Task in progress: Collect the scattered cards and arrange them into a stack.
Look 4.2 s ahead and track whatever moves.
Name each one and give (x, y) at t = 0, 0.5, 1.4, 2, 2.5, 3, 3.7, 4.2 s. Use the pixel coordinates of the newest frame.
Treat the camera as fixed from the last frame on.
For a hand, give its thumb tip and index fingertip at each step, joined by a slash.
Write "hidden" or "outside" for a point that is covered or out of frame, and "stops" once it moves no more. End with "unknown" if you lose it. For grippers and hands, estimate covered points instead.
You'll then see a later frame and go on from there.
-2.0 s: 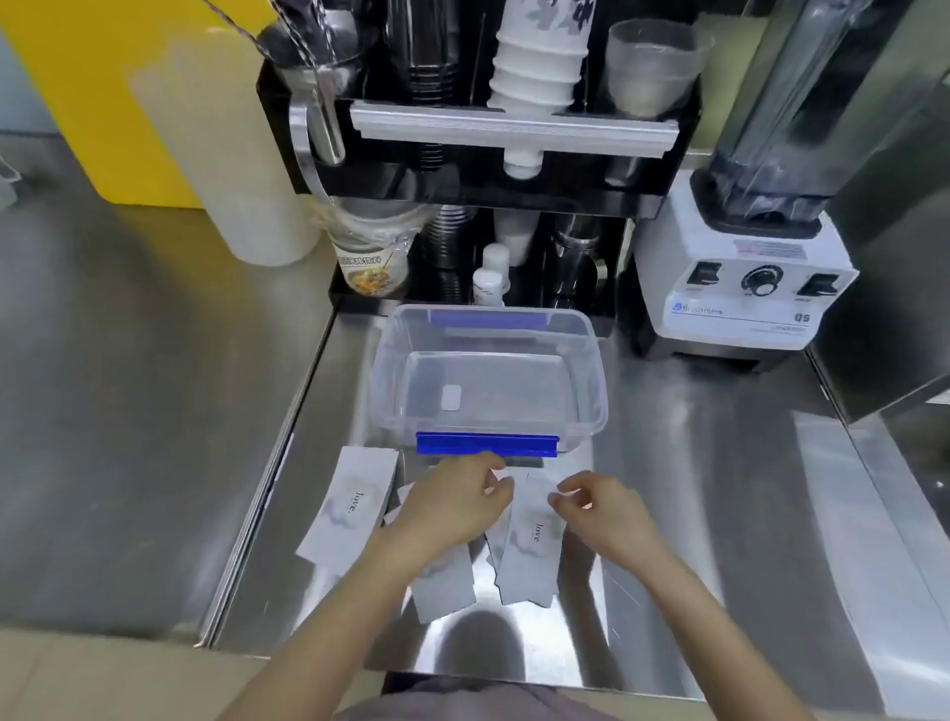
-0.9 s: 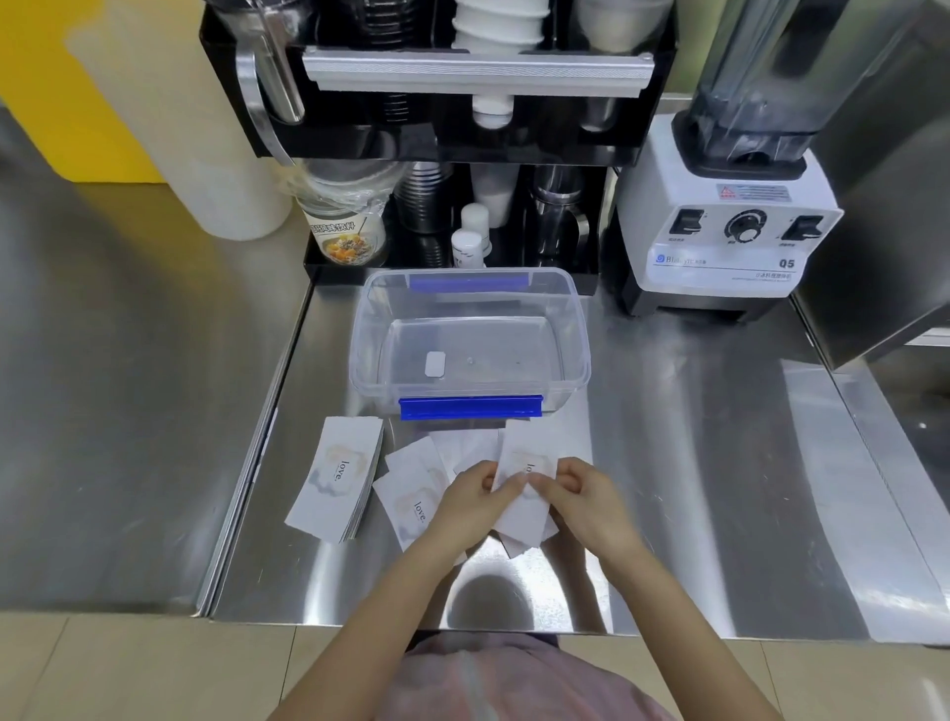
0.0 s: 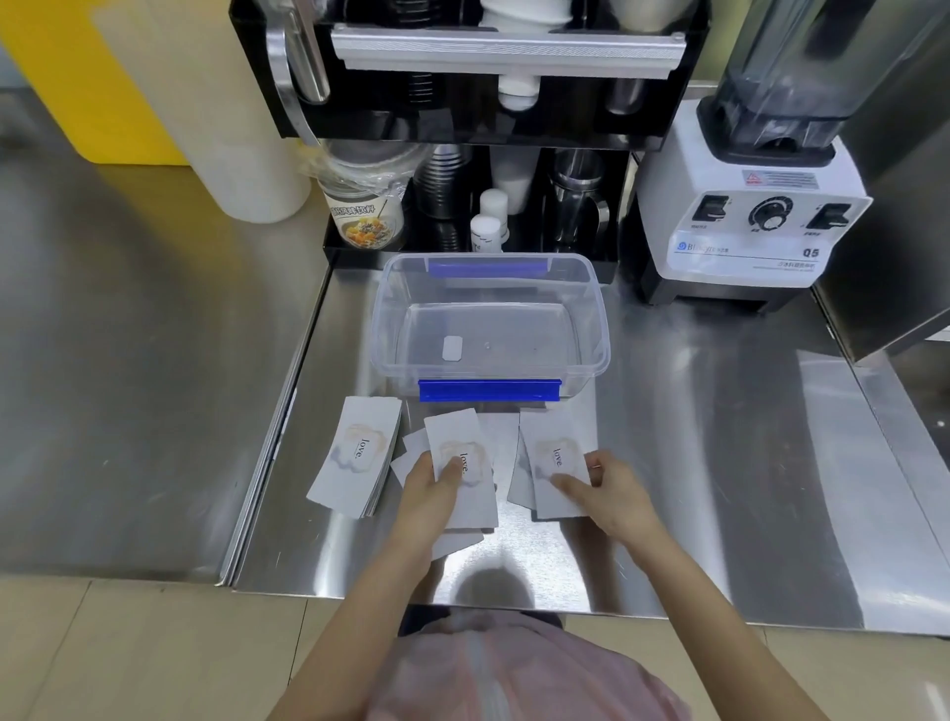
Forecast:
white love cards: (462, 468) (456, 472) (448, 487) (464, 473) (395, 465) (388, 468) (381, 473) (376, 480)
white love card: (554, 462) (514, 459) (532, 459) hidden hidden hidden hidden hidden
white love card: (408, 467) (408, 467) (408, 467) (408, 467) (408, 467) (425, 495) (351, 531) hidden
white love card: (502, 443) hidden hidden hidden hidden hidden hidden (436, 468)
left hand: (454, 455)/(462, 447) (452, 463)/(466, 450) (443, 486)/(449, 465) (466, 468)/(470, 453) (393, 453)/(399, 434) (386, 458)/(394, 440) (381, 458)/(385, 440) (369, 465)/(377, 445)
right hand: (550, 470)/(569, 467) (520, 461)/(508, 471) (534, 472)/(543, 467) (469, 491)/(487, 485) (431, 493)/(469, 465) (461, 477)/(484, 460) (427, 447)/(417, 435) (440, 483)/(466, 456)

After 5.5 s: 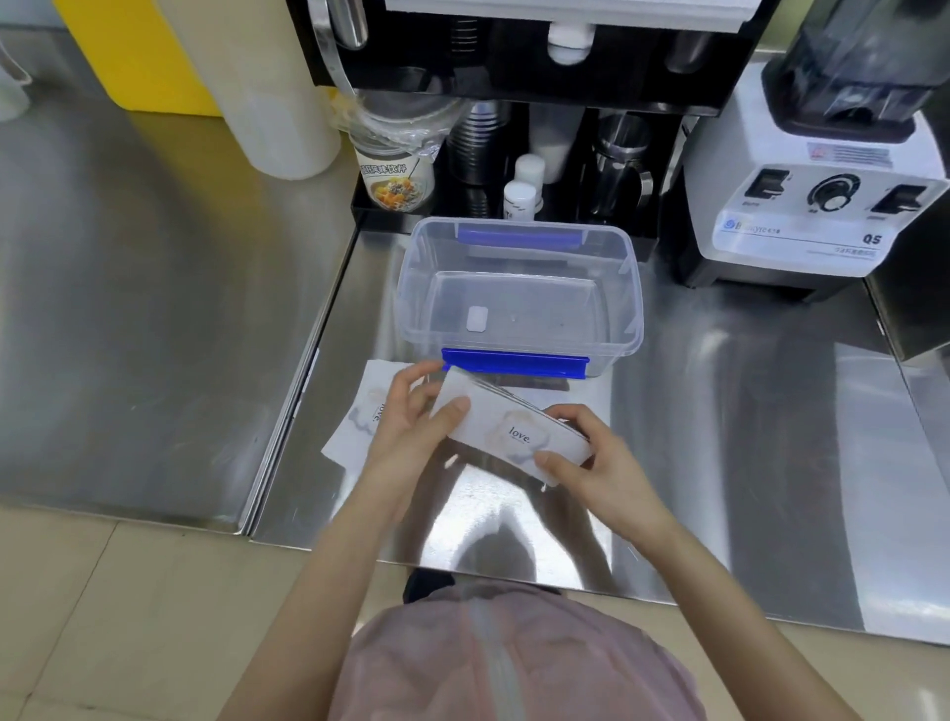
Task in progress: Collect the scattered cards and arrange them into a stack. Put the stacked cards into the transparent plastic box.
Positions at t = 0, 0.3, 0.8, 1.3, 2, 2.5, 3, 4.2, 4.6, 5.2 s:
white love cards: (512, 428) (521, 432) (520, 437) (529, 430) (505, 419) (397, 406) (389, 412) (412, 428) (483, 433) (517, 436)
left hand: (473, 407)/(465, 372) (499, 445)/(490, 413) (494, 447)/(491, 421) (491, 432)/(488, 412) (500, 397)/(497, 367) (397, 378)/(399, 352) (392, 390)/(380, 361) (408, 416)/(418, 388) (475, 431)/(469, 388) (508, 481)/(479, 388)
right hand: (538, 455)/(537, 424) (558, 447)/(549, 402) (553, 452)/(554, 410) (565, 447)/(559, 418) (515, 419)/(510, 405) (406, 394)/(424, 383) (394, 401)/(418, 399) (427, 434)/(431, 410) (489, 474)/(493, 412) (544, 478)/(524, 389)

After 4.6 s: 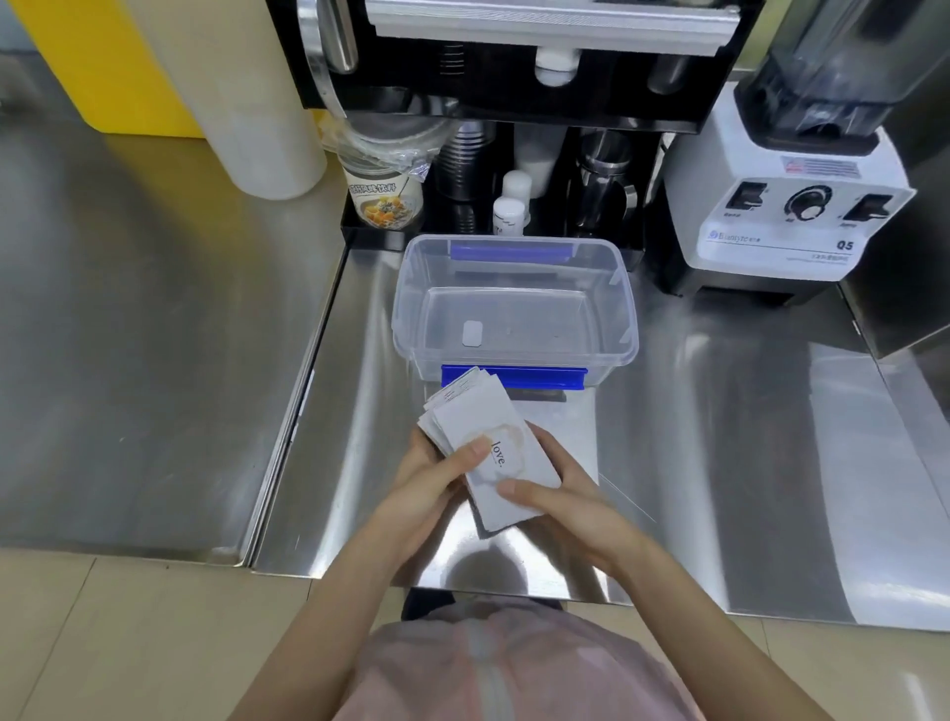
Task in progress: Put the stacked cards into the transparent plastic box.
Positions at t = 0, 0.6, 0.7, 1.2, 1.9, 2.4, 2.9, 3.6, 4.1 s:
white love cards: (490, 449) (521, 449) (520, 453) (517, 449) (538, 454) (538, 447) (535, 443) (534, 417) (499, 332)
left hand: (484, 448)/(473, 404) (514, 496)/(480, 403) (515, 499)/(473, 398) (525, 492)/(488, 410) (524, 493)/(489, 415) (528, 485)/(495, 406) (518, 476)/(495, 413) (519, 421)/(501, 365) (467, 284)/(502, 294)
right hand: (499, 490)/(499, 427) (550, 490)/(525, 402) (542, 497)/(524, 408) (539, 449)/(543, 395) (553, 479)/(587, 404) (550, 480)/(575, 406) (549, 499)/(567, 430) (513, 423)/(513, 340) (486, 317)/(496, 297)

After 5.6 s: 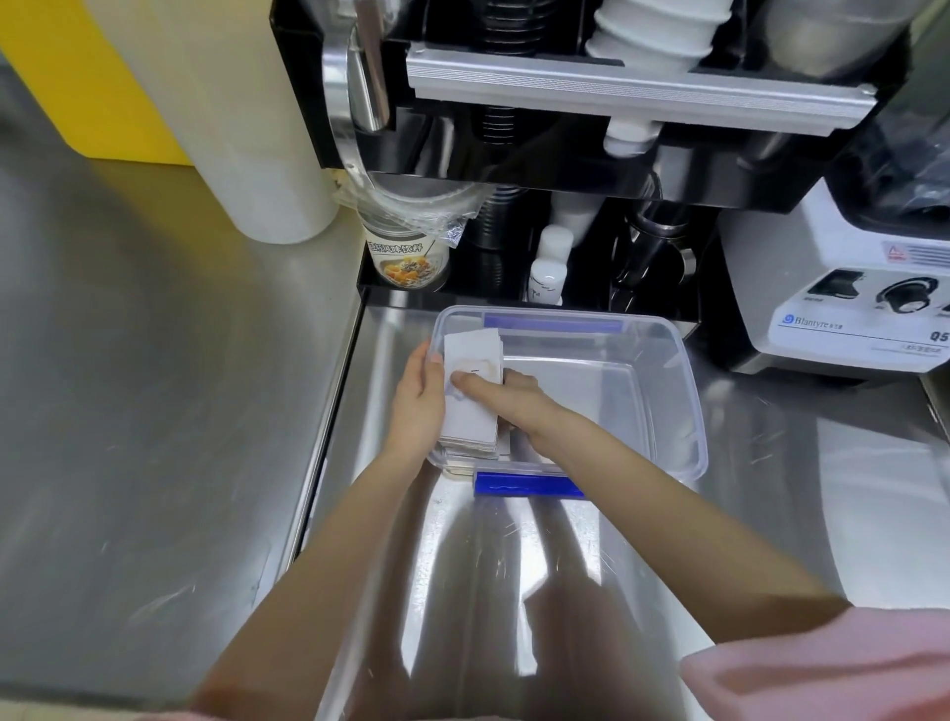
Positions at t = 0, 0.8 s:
right hand: (453, 368)/(475, 374) (477, 358)/(460, 377)

